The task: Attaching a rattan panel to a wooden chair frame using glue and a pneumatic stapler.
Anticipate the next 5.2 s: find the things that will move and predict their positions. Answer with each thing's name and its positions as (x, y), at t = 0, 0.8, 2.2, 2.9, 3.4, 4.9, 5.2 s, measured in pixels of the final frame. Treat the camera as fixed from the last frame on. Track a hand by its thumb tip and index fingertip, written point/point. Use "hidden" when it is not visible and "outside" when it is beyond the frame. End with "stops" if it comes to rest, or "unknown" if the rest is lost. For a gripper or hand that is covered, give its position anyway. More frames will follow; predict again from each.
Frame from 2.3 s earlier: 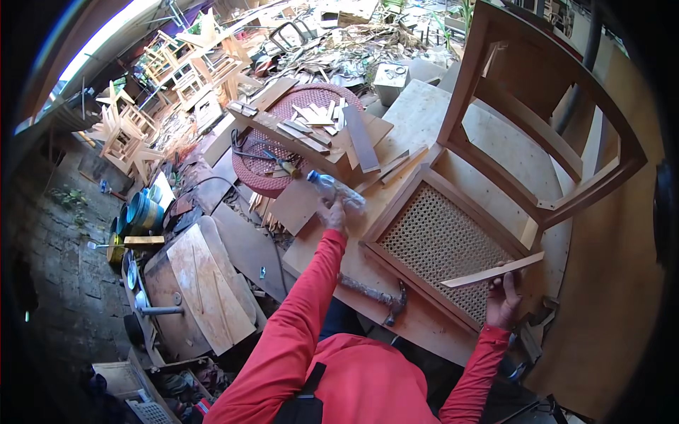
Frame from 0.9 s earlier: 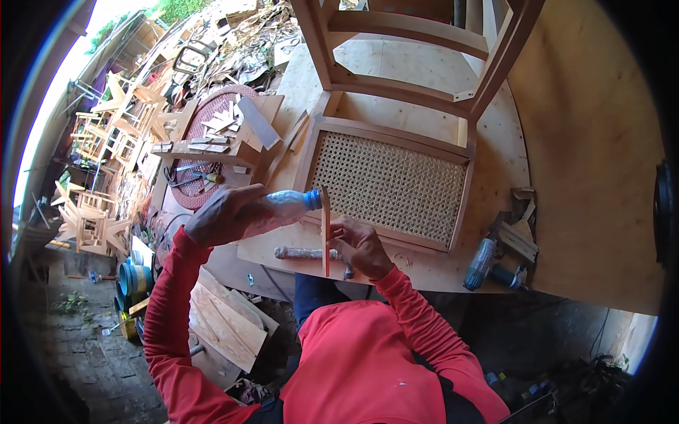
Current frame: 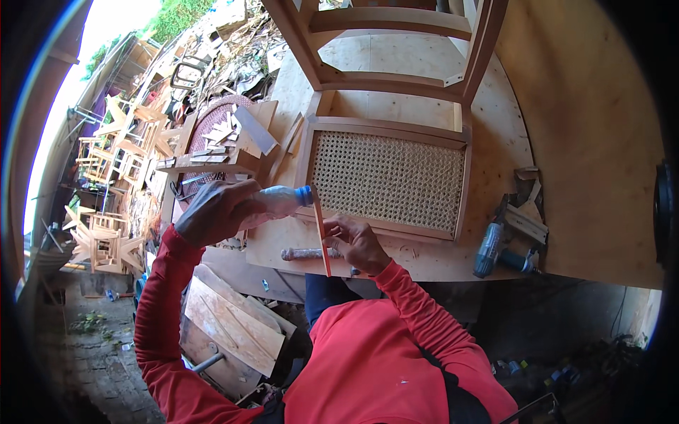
clear plastic glue bottle with blue cap: (268, 204) (282, 205) (244, 219) (275, 204) (273, 204) (302, 214) (309, 215)
thin mitred wooden trim strip: (321, 232) (328, 230) (340, 224) (329, 227) (327, 229) (341, 215) (351, 205)
left hand: (259, 208)/(255, 198) (276, 209)/(268, 202) (247, 238)/(238, 209) (270, 215)/(262, 201) (266, 216)/(267, 205) (288, 220)/(285, 213) (295, 222)/(286, 216)
right hand: (325, 241)/(320, 227) (332, 240)/(327, 229) (346, 230)/(342, 218) (332, 238)/(329, 227) (331, 241)/(326, 228) (346, 225)/(342, 214) (356, 214)/(351, 205)

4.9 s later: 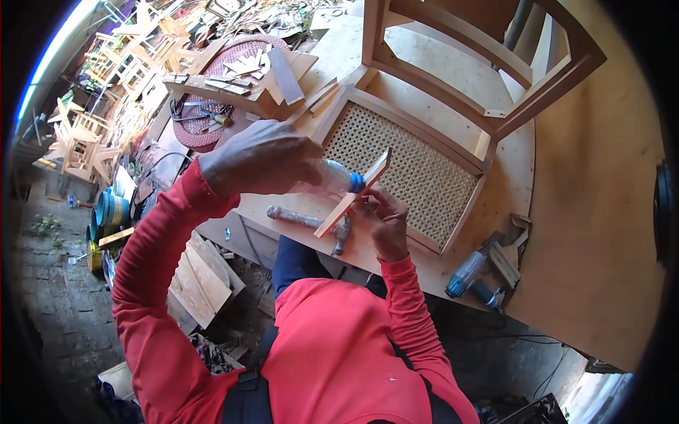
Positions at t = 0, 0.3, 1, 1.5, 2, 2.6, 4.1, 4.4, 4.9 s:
clear plastic glue bottle with blue cap: (325, 177) (331, 180) (313, 199) (304, 207) (308, 196) (305, 209) (374, 165) (356, 170) (346, 181)
thin mitred wooden trim strip: (354, 193) (367, 187) (391, 178) (399, 179) (392, 186) (397, 183) (385, 188) (391, 187) (390, 187)
left hand: (308, 178)/(306, 169) (313, 183)/(306, 173) (305, 202)/(297, 191) (298, 210)/(288, 201) (305, 201)/(294, 192) (289, 208)/(287, 202) (344, 165)/(348, 155) (322, 169)/(330, 162) (319, 180)/(322, 172)
right hand: (355, 204)/(356, 191) (369, 197)/(369, 186) (392, 187)/(393, 173) (407, 185)/(407, 172) (398, 193)/(400, 178) (402, 190)/(404, 176) (384, 200)/(386, 186) (394, 195)/(397, 182) (394, 195)/(395, 184)

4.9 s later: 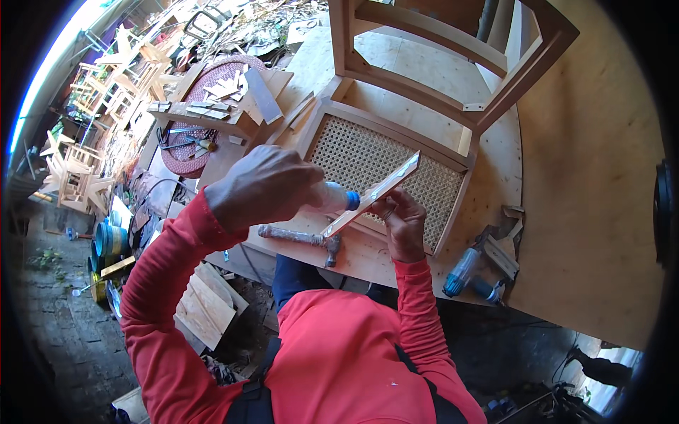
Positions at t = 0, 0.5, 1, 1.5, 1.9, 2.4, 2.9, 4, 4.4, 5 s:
clear plastic glue bottle with blue cap: (321, 197) (313, 215) (231, 208) (200, 168) (248, 169) (243, 171) stops
thin mitred wooden trim strip: (372, 195) (377, 194) (376, 197) (357, 191) (356, 198) (459, 225) (447, 222) (449, 214) stops
left hand: (298, 198)/(300, 189) (304, 216)/(296, 208) (224, 209)/(227, 210) (202, 169)/(203, 163) (252, 174)/(249, 176) (227, 193)/(227, 194) (419, 161)/(425, 149) (417, 153)/(424, 149) (402, 222)/(413, 212) (384, 243)/(398, 234)
right hand: (376, 203)/(377, 191) (380, 201)/(382, 189) (388, 198)/(387, 182) (369, 191)/(370, 177) (368, 200)/(373, 185) (461, 222)/(478, 211) (448, 224)/(464, 199) (447, 214)/(460, 196) (454, 209)/(464, 189) (454, 208)/(463, 189)

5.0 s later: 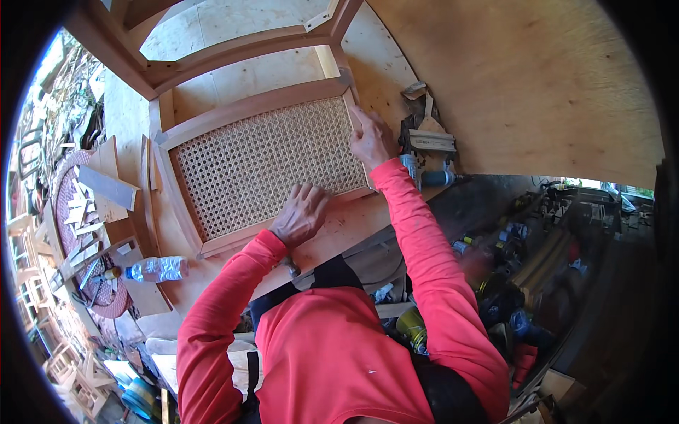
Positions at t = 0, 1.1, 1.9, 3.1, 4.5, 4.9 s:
thin mitred wooden trim strip: (359, 136) (357, 136) (341, 137) (342, 132) (331, 128) (334, 130)
left hand: (320, 213)/(325, 196) (319, 212)/(328, 198) (315, 210)/(328, 195) (337, 204)/(343, 186) (334, 191)/(356, 161) (337, 192)/(361, 160)
right hand: (358, 131)/(355, 106) (356, 133)/(354, 109) (351, 164)/(365, 157) (361, 184)/(366, 184) (349, 182)/(360, 193) (366, 209)/(374, 203)

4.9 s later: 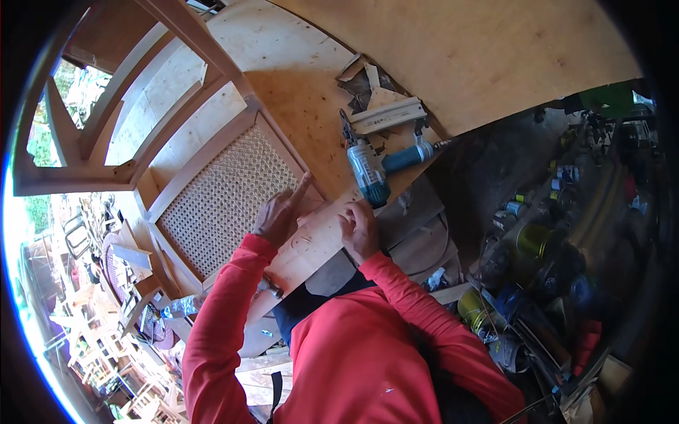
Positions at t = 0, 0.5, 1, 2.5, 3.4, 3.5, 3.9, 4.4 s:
thin mitred wooden trim strip: (282, 151) (284, 149) (290, 156) (281, 160) (260, 156) (258, 156) (247, 154) (247, 154)
claw hammer with worn handle: (267, 285) (267, 285) (267, 285) (267, 285) (254, 299) (256, 299) (205, 318) (191, 221)
left hand: (301, 210)/(309, 173) (300, 213)/(308, 173) (294, 179)/(279, 142) (272, 143)/(241, 120) (273, 297)/(262, 288) (271, 293)/(263, 287) (228, 323)/(209, 305) (207, 231)/(185, 208)
right hand: (339, 217)/(345, 209) (309, 210)/(314, 180) (314, 210)/(315, 186) (317, 205)/(322, 179) (214, 159)/(212, 139) (211, 160)/(216, 138) (207, 165)/(216, 145) (212, 161)/(229, 134)

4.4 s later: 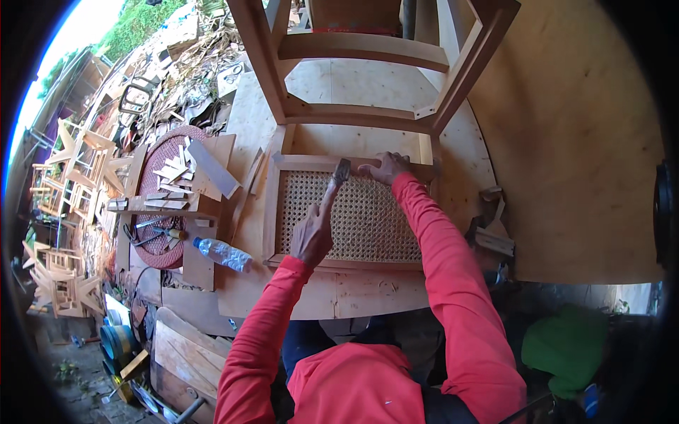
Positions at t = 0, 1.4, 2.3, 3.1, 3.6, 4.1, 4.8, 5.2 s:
claw hammer with worn handle: (328, 201) (273, 197) (263, 235) (242, 273) (260, 273) (261, 283) (270, 294) (258, 293)
left hand: (324, 219)/(329, 187) (281, 212)/(273, 185) (269, 252)/(261, 225) (255, 288)/(243, 268) (269, 291)/(259, 268) (270, 296)/(260, 274) (277, 308)/(270, 288) (270, 306)/(258, 287)
right hand: (358, 170)/(380, 162) (306, 171)/(328, 162) (275, 176)/(296, 159) (263, 203)/(264, 180) (272, 224)/(275, 209) (272, 224)/(276, 207) (308, 270)/(306, 255) (307, 270)/(307, 255)

